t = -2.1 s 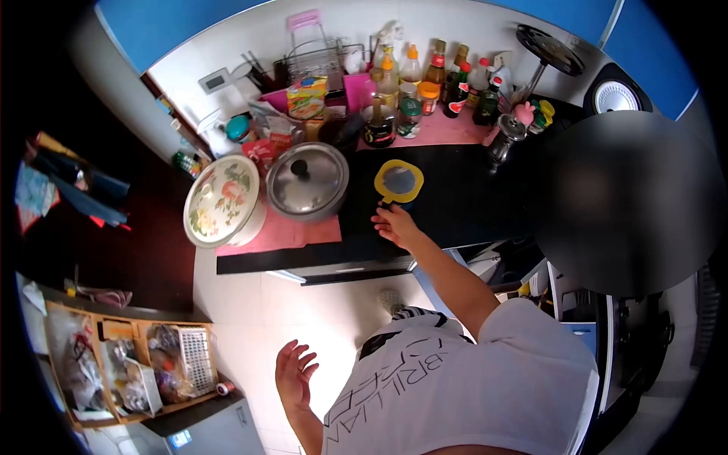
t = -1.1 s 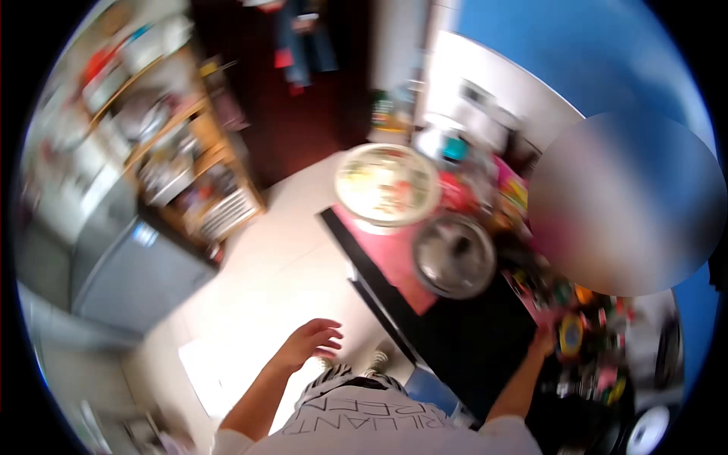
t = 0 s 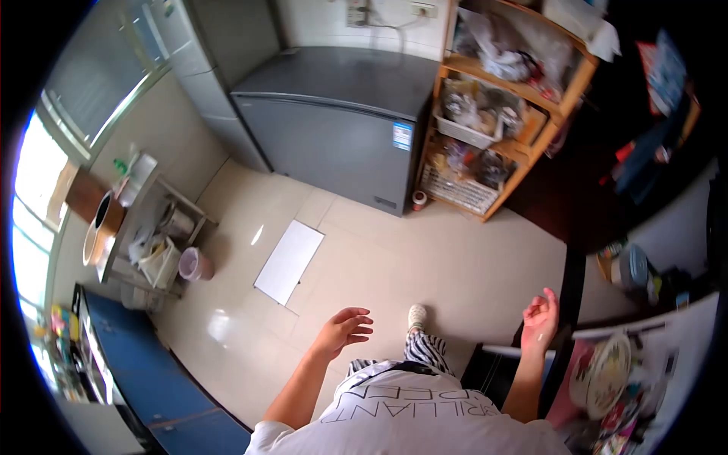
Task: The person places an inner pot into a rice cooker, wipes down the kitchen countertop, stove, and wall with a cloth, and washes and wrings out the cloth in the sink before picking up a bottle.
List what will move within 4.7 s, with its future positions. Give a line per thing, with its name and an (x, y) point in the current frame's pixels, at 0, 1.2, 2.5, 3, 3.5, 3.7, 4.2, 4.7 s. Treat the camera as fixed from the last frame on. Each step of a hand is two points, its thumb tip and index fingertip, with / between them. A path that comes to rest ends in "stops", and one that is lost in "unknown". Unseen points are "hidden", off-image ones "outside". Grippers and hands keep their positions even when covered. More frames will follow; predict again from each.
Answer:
copper-colored inner pot: (109, 214) (109, 214) (109, 214) (109, 214) (109, 214) (109, 214) (94, 224) (53, 291)
left hand: (361, 313)/(367, 311) (231, 216)/(235, 214) (134, 235)/(136, 235) (127, 237)/(129, 236) (119, 209)/(121, 211) (124, 217)/(126, 219) (141, 279)/(143, 281) (140, 314)/(141, 316)
right hand: (555, 293)/(547, 288) (295, 145)/(292, 153) (153, 166)/(153, 172) (141, 161)/(141, 166) (123, 177)/(120, 177) (113, 196)/(108, 197) (98, 208)/(95, 206) (55, 267)/(53, 270)

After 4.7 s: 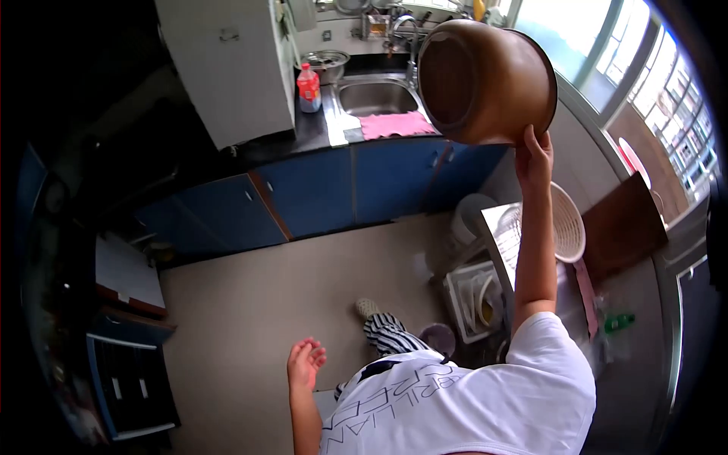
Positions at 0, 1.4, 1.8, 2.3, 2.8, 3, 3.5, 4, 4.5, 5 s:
copper-colored inner pot: (487, 83) (206, 196) (124, 206) (67, 232) (49, 207) (54, 206) (59, 212) stops
left hand: (305, 342)/(307, 337) (160, 352)/(161, 349) (142, 351)/(145, 349) (113, 350)/(115, 349) (91, 346)/(93, 346) (93, 339)/(94, 339) (89, 328)/(91, 329) (88, 324)/(90, 325) stops
right hand: (529, 126)/(526, 114) (193, 188)/(200, 177) (114, 204)/(116, 197) (63, 223)/(64, 220) (42, 208)/(43, 206) (46, 213)/(47, 211) (52, 225)/(52, 223) (55, 229)/(54, 225) stops

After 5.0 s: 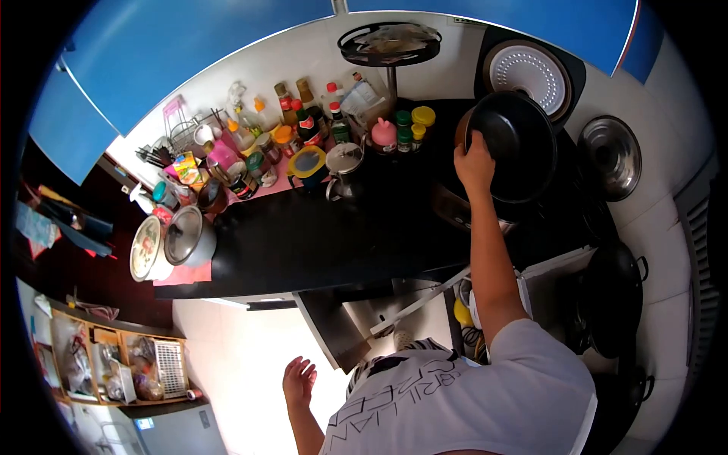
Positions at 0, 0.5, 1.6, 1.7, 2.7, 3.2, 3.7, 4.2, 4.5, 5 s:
left hand: (298, 361)/(299, 355) (298, 362)/(299, 356) (302, 447)/(302, 440) outside outside outside outside unknown
right hand: (461, 142)/(472, 129) (462, 144)/(476, 126) (305, 378)/(303, 379) (294, 396)/(293, 396) outside outside unknown

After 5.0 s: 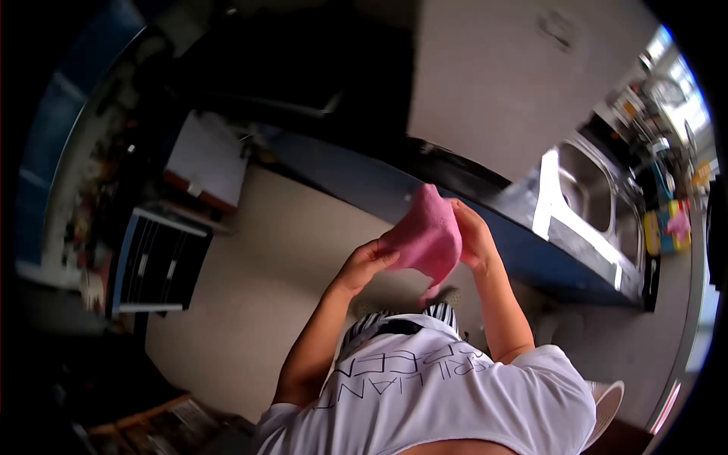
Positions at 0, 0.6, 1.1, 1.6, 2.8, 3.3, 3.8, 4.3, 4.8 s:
pink cleaning cloth: (427, 238) (224, 248) (160, 232) (141, 135) (118, 213) (143, 161) (130, 169) (131, 170) (127, 179)
left hand: (395, 251)/(400, 238) (186, 231)/(189, 225) (129, 237)/(132, 234) (122, 270)/(122, 268) (103, 215)/(104, 212) (102, 235)/(103, 233) (108, 174)/(112, 177) stops
right hand: (456, 201)/(445, 202) (225, 244)/(218, 235) (170, 225)/(168, 224) (137, 155)/(139, 144) (115, 214)/(113, 210) (135, 166)/(134, 160) (123, 171)/(123, 164) (122, 172)/(124, 164) (120, 181)/(120, 176)

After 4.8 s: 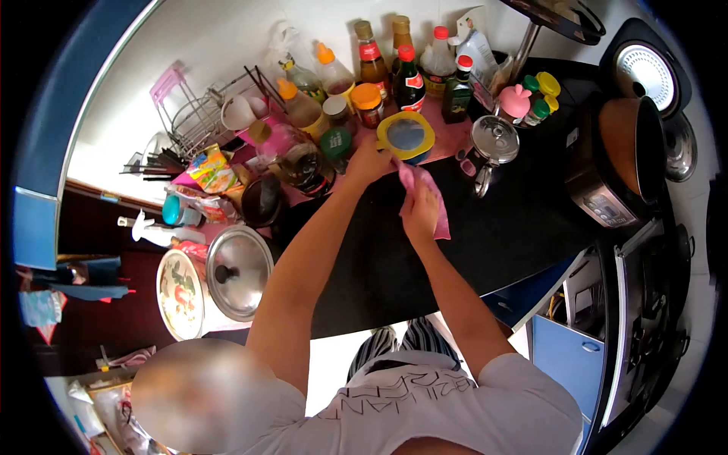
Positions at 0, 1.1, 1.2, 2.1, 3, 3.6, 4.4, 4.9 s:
pink cleaning cloth: (423, 199) (328, 250) (354, 229) (304, 240) (431, 221) (316, 251) (412, 260) (295, 327)
left hand: (386, 143)/(379, 137) (315, 315)/(318, 307) (311, 325)/(313, 318) (310, 360)/(313, 353) (317, 357)/(318, 351) (322, 348)/(331, 342) (319, 326)/(339, 326) (313, 333)/(331, 332)
right hand: (405, 189)/(411, 174) (330, 251)/(326, 244) (355, 225)/(350, 213) (298, 251)/(287, 244) (429, 215)/(432, 193) (304, 251)/(294, 237) (414, 248)/(401, 239) (309, 335)/(292, 326)

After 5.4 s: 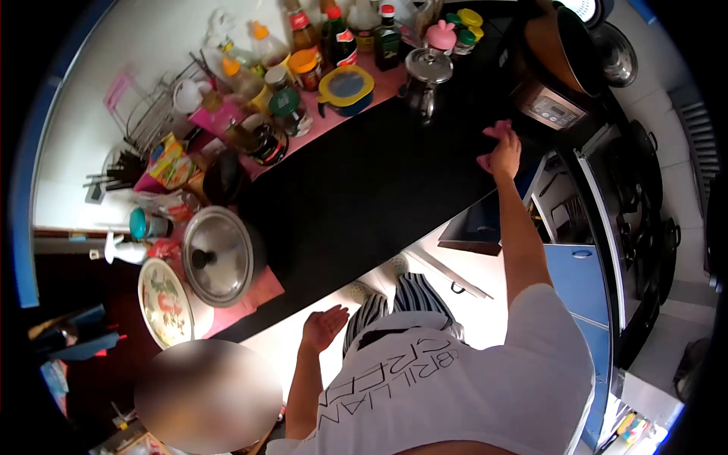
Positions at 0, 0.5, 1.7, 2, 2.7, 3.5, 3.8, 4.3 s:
pink cleaning cloth: (495, 144) (452, 170) (450, 97) (444, 103) (480, 117) (498, 147) (375, 193) (395, 135)
steel oil pot with spout: (427, 77) (427, 77) (401, 104) (394, 90) (406, 64) (399, 66) stops
left hand: (321, 309)/(339, 304) (363, 283)/(382, 291) (383, 119)/(386, 134) (373, 109)/(377, 126) (387, 75)/(388, 88) (352, 172)/(356, 173) (369, 248)/(376, 244) (338, 284)/(343, 276)
right hand: (491, 139)/(492, 124) (451, 178)/(445, 156) (456, 97)/(455, 80) (449, 96)/(446, 84) (482, 117)/(482, 103) (498, 142)/(494, 126) (389, 184)/(377, 175) (397, 124)/(394, 111)

